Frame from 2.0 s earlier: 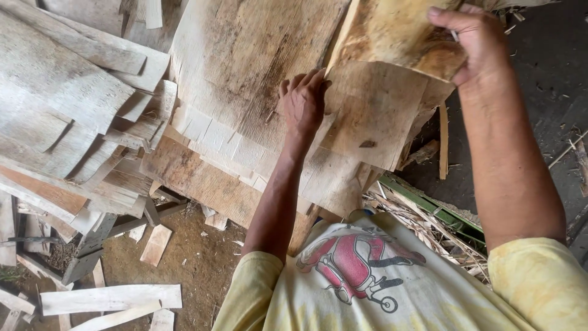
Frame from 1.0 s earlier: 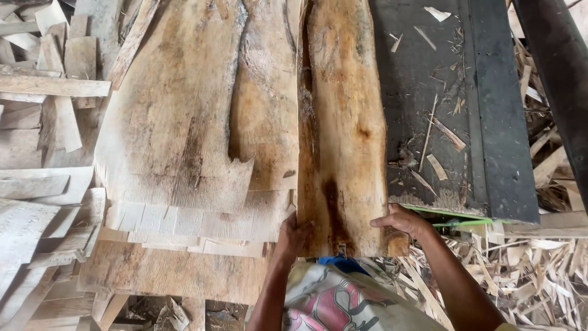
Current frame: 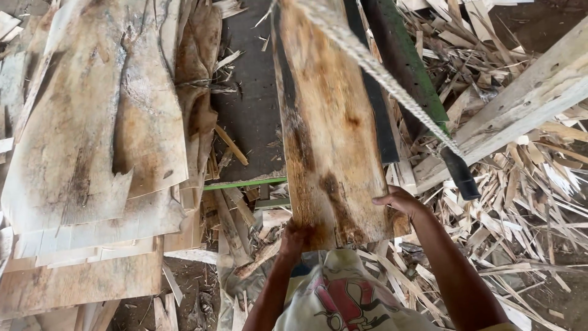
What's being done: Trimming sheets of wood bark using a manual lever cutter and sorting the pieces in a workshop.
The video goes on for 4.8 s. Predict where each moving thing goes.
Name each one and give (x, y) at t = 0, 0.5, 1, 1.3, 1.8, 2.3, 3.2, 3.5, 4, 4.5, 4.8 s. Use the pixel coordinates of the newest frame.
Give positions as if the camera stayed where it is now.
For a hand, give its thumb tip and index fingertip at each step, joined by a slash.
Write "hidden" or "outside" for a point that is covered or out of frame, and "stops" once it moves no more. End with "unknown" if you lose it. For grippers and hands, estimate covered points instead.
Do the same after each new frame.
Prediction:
long veneer sheet with dark brown stain: (329, 124) (334, 123) (348, 109) (367, 122) (381, 115) (368, 97) (361, 111) (363, 117) (359, 123) (355, 116) (356, 106)
green cutter lever with black handle: (409, 78) (409, 78) (409, 78) (409, 78) (430, 83) (429, 68) (418, 82) (423, 82) (420, 94) (417, 96) (410, 107)
left hand: (312, 225)/(310, 224) (316, 226)/(316, 222) (335, 211)/(332, 205) (374, 214)/(369, 206) (376, 204)/(373, 196) (364, 183)/(360, 178) (359, 183)/(353, 179) (356, 188)/(355, 192) (352, 190)/(345, 197) (345, 170)/(344, 171) (343, 151)/(339, 145)
right hand: (372, 202)/(384, 188) (376, 208)/(387, 194) (394, 198)/(394, 193) (419, 204)/(414, 197) (470, 175)/(465, 158) (477, 153)/(470, 141) (464, 163)/(459, 150) (469, 163)/(461, 149) (456, 178)/(455, 162) (456, 181)/(456, 167) (442, 190)/(445, 180)

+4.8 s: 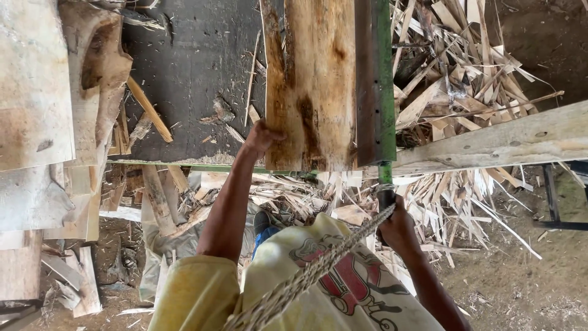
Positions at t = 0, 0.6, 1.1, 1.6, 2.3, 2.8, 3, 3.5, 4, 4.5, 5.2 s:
long veneer sheet with dark brown stain: (312, 78) (313, 80) (303, 93) (296, 119) (314, 77) (319, 104) (326, 101) (320, 107) (321, 100) (316, 89) (311, 89)
green cutter lever with black handle: (379, 92) (367, 96) (388, 99) (396, 80) (396, 80) (396, 80) (396, 80) (396, 80) (384, 79) (372, 79) (365, 82)
left hand: (284, 135)/(283, 125) (287, 135)/(278, 126) (266, 161)/(267, 157) (272, 180)/(254, 163) (342, 143)/(332, 121) (283, 160)/(288, 145) (281, 169)/(281, 154) (294, 181)/(289, 162) (299, 171)/(285, 151) (295, 154)/(277, 136) (294, 151)/(284, 129)
right hand: (377, 214)/(385, 201) (360, 206)/(370, 197) (389, 211)/(396, 196) (374, 215)/(376, 196) (332, 209)/(334, 204) (359, 195)/(350, 189) (361, 207)/(357, 203) (373, 206)/(376, 196) (382, 217)/(393, 184) (370, 215)/(384, 181) (365, 215)/(380, 183)

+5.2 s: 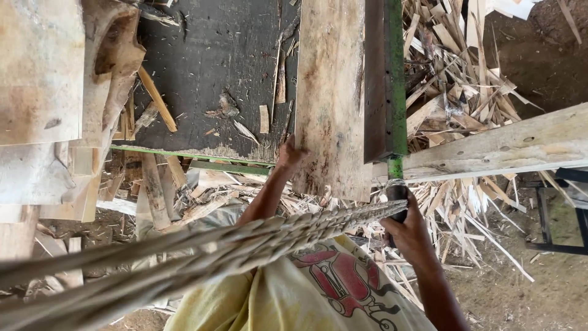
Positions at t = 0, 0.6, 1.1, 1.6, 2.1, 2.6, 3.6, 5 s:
long veneer sheet with dark brown stain: (331, 92) (333, 98) (334, 104) (312, 107) (307, 134) (314, 84) (257, 92) (238, 115)
green cutter lever with black handle: (388, 87) (387, 100) (376, 112) (388, 107) (392, 131) (388, 93) (396, 96) (396, 96)
left hand: (308, 152)/(300, 130) (309, 148)/(307, 135) (308, 148)/(299, 132) (291, 156)/(277, 147) (292, 143)/(287, 142) (287, 147)/(285, 141) (263, 172)/(260, 164) (254, 172)/(255, 169)
right hand: (382, 219)/(398, 188) (382, 217)/(397, 195) (371, 210)/(381, 198) (385, 217)/(390, 202) (387, 220)/(392, 208) (382, 225)/(388, 214) (316, 217)/(321, 203) (316, 227)/(312, 218)

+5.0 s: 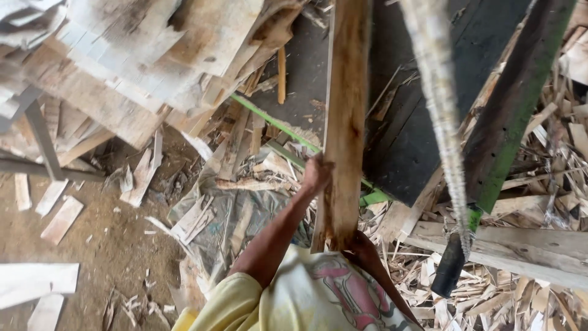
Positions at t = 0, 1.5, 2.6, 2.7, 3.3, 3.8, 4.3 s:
narrow veneer offcut strip: (423, 202) (423, 202) (423, 202) (423, 202) (471, 204) (495, 199) (536, 209)
left hand: (331, 165)/(332, 163) (240, 167)/(243, 164) (405, 174)/(407, 158) (418, 172)/(420, 154) (420, 172)/(420, 153) (413, 175)/(416, 158) (415, 176)/(418, 158)
right hand: (350, 241)/(349, 233) (250, 178)/(251, 174) (370, 241)/(369, 239) (380, 243)/(380, 240) (403, 241)/(409, 253) (418, 240)/(414, 238) (412, 253)/(417, 248)

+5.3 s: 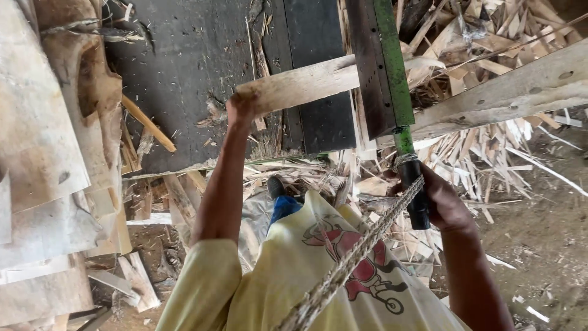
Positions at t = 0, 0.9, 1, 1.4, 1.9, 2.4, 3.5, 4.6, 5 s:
green cutter lever with black handle: (384, 69) (373, 87) (375, 81) (396, 40) hidden hidden hidden hidden hidden
narrow veneer offcut strip: (308, 83) (304, 87) (278, 92) (281, 115) (200, 195) hidden hidden hidden hidden
left hand: (256, 96)/(255, 99) (270, 92)/(269, 91) (262, 106)/(262, 106) (256, 149)/(265, 145) (204, 228)/(203, 215) outside outside outside outside
right hand: (435, 180)/(399, 160) (375, 192)/(385, 176) (386, 191)/(393, 178) (417, 178)/(399, 163) (311, 197)/(307, 189) (227, 209)/(224, 198) (69, 238)/(76, 224) (102, 204)/(104, 199) (99, 198)/(101, 196)

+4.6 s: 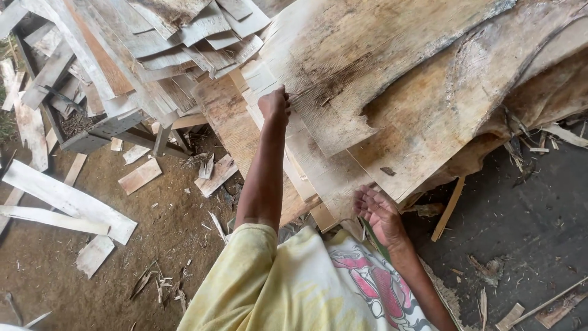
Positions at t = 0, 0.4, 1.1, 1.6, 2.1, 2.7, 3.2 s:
wide notched veneer sheet with bark edge: (367, 60) (373, 59) (397, 78) (403, 71) (416, 76) (411, 67) (365, 18)
veneer sheet with small oval knot: (441, 106) (441, 106) (441, 106) (441, 106) (441, 106) (441, 106) (506, 139)
left hand: (283, 86)/(286, 96) (294, 89)/(298, 92) (327, 160)/(327, 149) (331, 164)/(349, 130) (340, 164)/(354, 138) (326, 80)/(345, 74) (305, 6)/(308, 26)
right hand: (368, 200)/(361, 189) (380, 204)/(369, 192) (368, 202)/(367, 193) (365, 191)/(363, 193) (395, 186)/(388, 194) (394, 202)/(417, 191) (454, 224)/(462, 237)

